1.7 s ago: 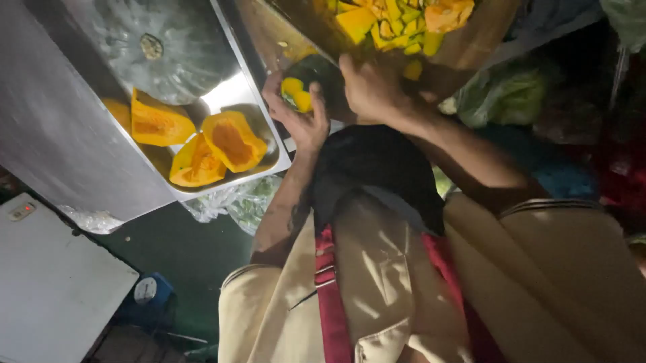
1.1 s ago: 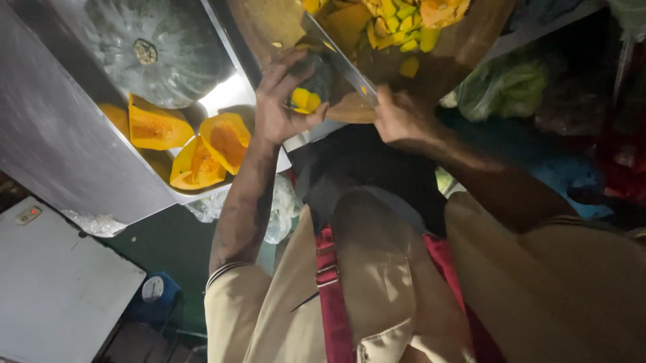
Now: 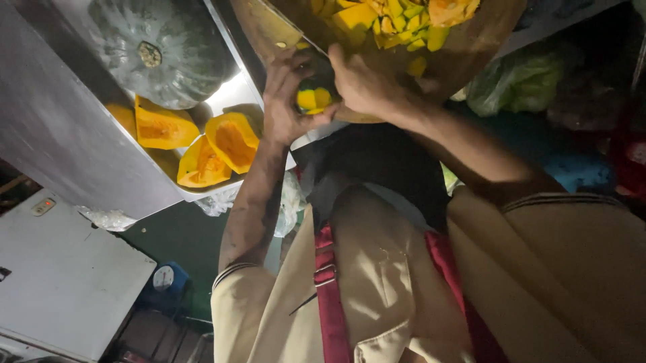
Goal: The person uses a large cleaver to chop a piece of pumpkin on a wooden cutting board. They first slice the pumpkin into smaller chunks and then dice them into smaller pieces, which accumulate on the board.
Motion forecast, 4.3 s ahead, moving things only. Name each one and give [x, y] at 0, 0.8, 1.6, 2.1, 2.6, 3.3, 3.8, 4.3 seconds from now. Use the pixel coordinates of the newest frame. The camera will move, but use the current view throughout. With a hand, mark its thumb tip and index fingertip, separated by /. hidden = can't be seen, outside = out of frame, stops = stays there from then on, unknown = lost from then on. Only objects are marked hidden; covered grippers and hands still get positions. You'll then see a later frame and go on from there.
large steel cleaver: [298, 22] [332, 39] [328, 62] [341, 59] [313, 43] [292, 38] [347, 68] [325, 7]
green-skinned pumpkin piece: [313, 83] [310, 88] [313, 90] [315, 90] [297, 76] [295, 84] [237, 91] [218, 115]
pile of pumpkin slices and scraps: [406, 22] [406, 22] [406, 22] [406, 22] [406, 22] [406, 22] [406, 22] [409, 10]
left hand: [339, 106]/[317, 69] [326, 104]/[306, 75] [332, 110]/[306, 83] [337, 105]/[305, 84] [312, 86]/[283, 71] [322, 109]/[287, 64] [232, 97]/[205, 74] [210, 123]/[180, 102]
right hand: [332, 75]/[334, 61] [366, 75]/[363, 65] [370, 116]/[373, 108] [380, 114]/[383, 98] [351, 95]/[350, 78] [340, 94]/[339, 79] [391, 109]/[402, 105] [363, 49]/[366, 49]

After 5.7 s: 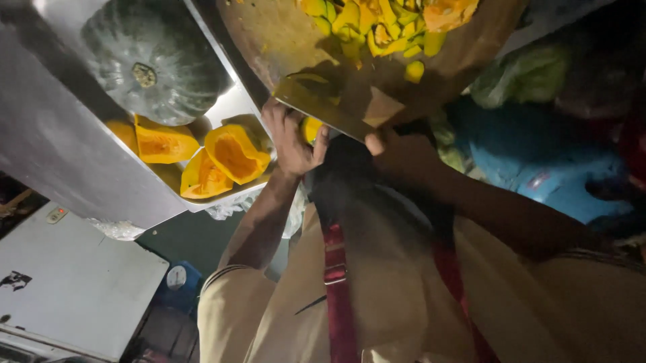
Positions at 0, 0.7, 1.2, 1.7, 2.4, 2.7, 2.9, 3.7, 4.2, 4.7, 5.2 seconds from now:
large steel cleaver: [323, 106] [341, 96] [306, 55] [355, 88] [318, 50] [337, 44] [343, 51] [311, 83] [266, 55] [324, 107] [321, 109]
green-skinned pumpkin piece: [311, 113] [302, 99] [299, 101] [304, 103] [306, 101] [280, 66] [298, 89] [303, 107] [305, 109] [307, 98] [319, 84]
left hand: [330, 133]/[307, 114] [321, 126]/[307, 106] [319, 126]/[305, 108] [322, 132]/[306, 111] [313, 132]/[311, 100] [285, 96]/[292, 68] [322, 130]/[341, 103] [325, 121]/[287, 93] [322, 113]/[290, 93] [317, 116]/[286, 94] [324, 120]/[294, 100]
right hand: [359, 157]/[375, 130] [371, 132]/[388, 132] [344, 115]/[349, 89] [392, 141]/[400, 133] [349, 100]/[355, 79] [370, 89]/[374, 85] [376, 104]/[375, 78] [376, 126]/[367, 109] [328, 98]/[320, 71] [378, 144]/[378, 132] [380, 150]/[380, 138]

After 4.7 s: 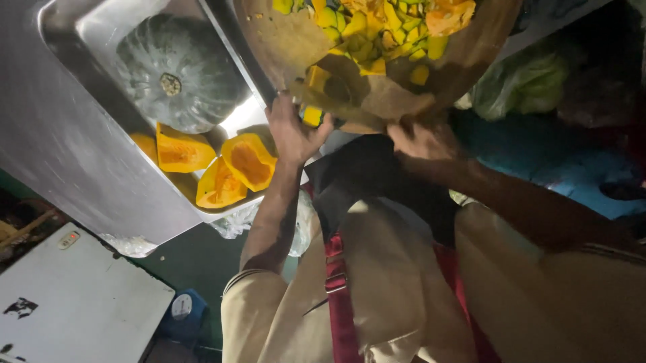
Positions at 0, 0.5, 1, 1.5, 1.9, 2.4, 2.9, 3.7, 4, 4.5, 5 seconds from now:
large steel cleaver: [338, 106] [335, 108] [282, 72] [317, 84] [300, 75] [349, 66] [301, 56] [342, 85] [333, 113] [341, 113] [281, 87]
green-skinned pumpkin piece: [323, 96] [333, 84] [323, 106] [327, 102] [329, 99] [330, 89] [323, 91] [322, 108] [323, 96] [311, 91] [320, 101]
left hand: [332, 113]/[303, 93] [338, 118]/[310, 100] [341, 112]/[311, 92] [346, 114]/[308, 77] [346, 108]/[316, 75] [341, 106]/[310, 69] [338, 101]/[309, 71] [320, 127]/[300, 112] [330, 118]/[309, 104] [321, 115]/[317, 101] [328, 115]/[307, 108]
right hand: [391, 139]/[390, 127] [393, 145]/[393, 133] [350, 124]/[358, 124] [375, 128]/[380, 117] [343, 116]/[361, 101] [403, 101]/[404, 92] [360, 104]/[355, 84] [402, 119]/[395, 111] [397, 138]/[401, 130] [404, 154]/[401, 137] [338, 117]/[336, 116]

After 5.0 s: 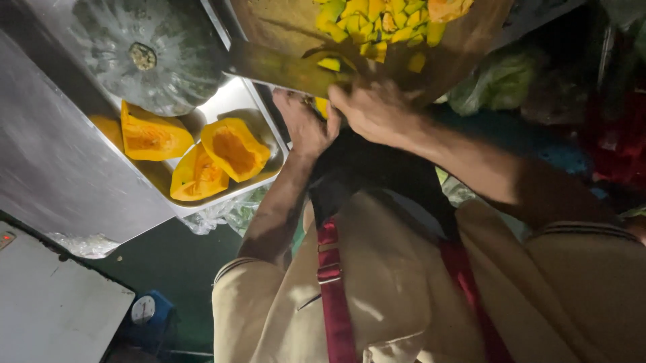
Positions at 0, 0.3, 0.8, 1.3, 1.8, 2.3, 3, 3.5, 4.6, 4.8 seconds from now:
large steel cleaver: [281, 69] [321, 75] [277, 59] [297, 58] [302, 35] [351, 84] [337, 111] [305, 93] [277, 39] [307, 71]
green-skinned pumpkin piece: [325, 86] [331, 93] [325, 92] [324, 90] [328, 91] [325, 89] [324, 86] [333, 81] [319, 87] [316, 73]
left hand: [333, 101]/[310, 93] [333, 101]/[310, 93] [333, 102]/[310, 93] [333, 100]/[310, 94] [346, 113]/[311, 92] [345, 112]/[315, 95] [340, 125]/[322, 104] [345, 117]/[329, 104] [343, 93]/[303, 81] [339, 91]/[299, 82]
right hand: [342, 104]/[338, 103] [386, 117]/[375, 98] [344, 96]/[328, 86] [364, 90]/[357, 81] [365, 72]/[366, 70] [405, 114]/[409, 114] [378, 144]/[397, 134] [364, 132]/[356, 121] [353, 80]/[344, 67] [380, 107]/[376, 92]

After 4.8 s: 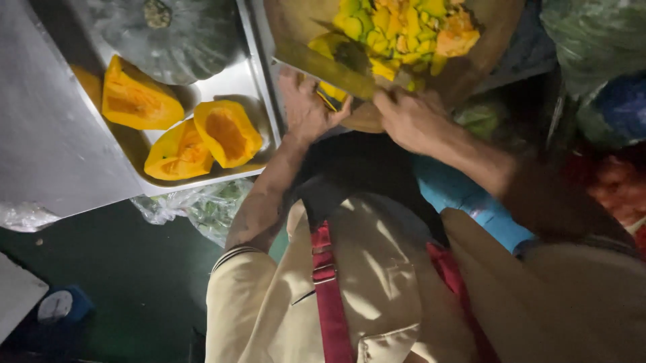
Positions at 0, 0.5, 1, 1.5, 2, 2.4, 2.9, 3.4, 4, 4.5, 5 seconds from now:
large steel cleaver: [325, 69] [296, 51] [332, 67] [336, 83] [329, 68] [358, 39] [350, 83] [315, 74] [334, 72] [329, 71] [324, 56]
green-skinned pumpkin piece: [333, 73] [335, 72] [338, 85] [341, 78] [342, 87] [337, 73] [337, 81] [340, 83] [341, 89] [343, 89] [336, 84]
left hand: [350, 95]/[317, 77] [354, 97]/[316, 78] [360, 104]/[328, 84] [359, 104]/[320, 87] [360, 98]/[320, 79] [356, 98]/[322, 82] [355, 107]/[322, 85] [356, 107]/[324, 83] [357, 107]/[321, 92] [354, 106]/[321, 82] [350, 94]/[309, 73]
right hand: [386, 116]/[385, 101] [359, 96]/[353, 88] [383, 114]/[388, 109] [392, 124]/[391, 116] [370, 108]/[380, 110] [384, 72]/[391, 66] [410, 110]/[401, 94] [371, 108]/[373, 104] [396, 112]/[379, 101] [395, 110]/[381, 101] [380, 94]/[376, 88]

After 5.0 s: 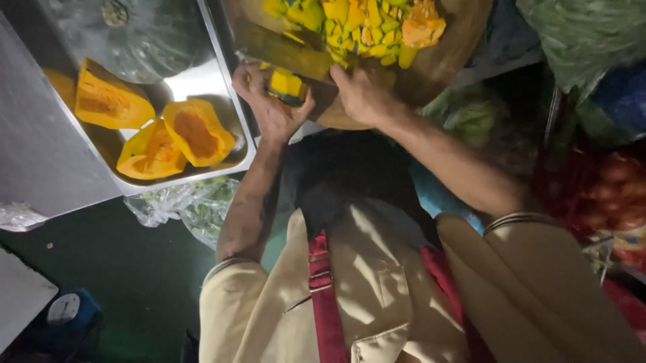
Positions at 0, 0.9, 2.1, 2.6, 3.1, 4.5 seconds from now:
large steel cleaver: [283, 50] [320, 63] [297, 23] [338, 6] [375, 11] [514, 74]
green-skinned pumpkin piece: [289, 77] [283, 76] [289, 91] [276, 56] [271, 47] [271, 47]
pile of pumpkin slices and scraps: [361, 26] [361, 26] [359, 8] [358, 7] outside outside
left hand: [311, 89]/[259, 66] [311, 113]/[278, 79] [292, 131]/[285, 94] [284, 90]/[267, 53] [396, 111]/[399, 64] outside
right hand: [343, 88]/[338, 82] [367, 116]/[367, 107] [344, 70]/[349, 64] [377, 60]/[393, 65] [425, 103]/[418, 67] [509, 132]/[512, 128]

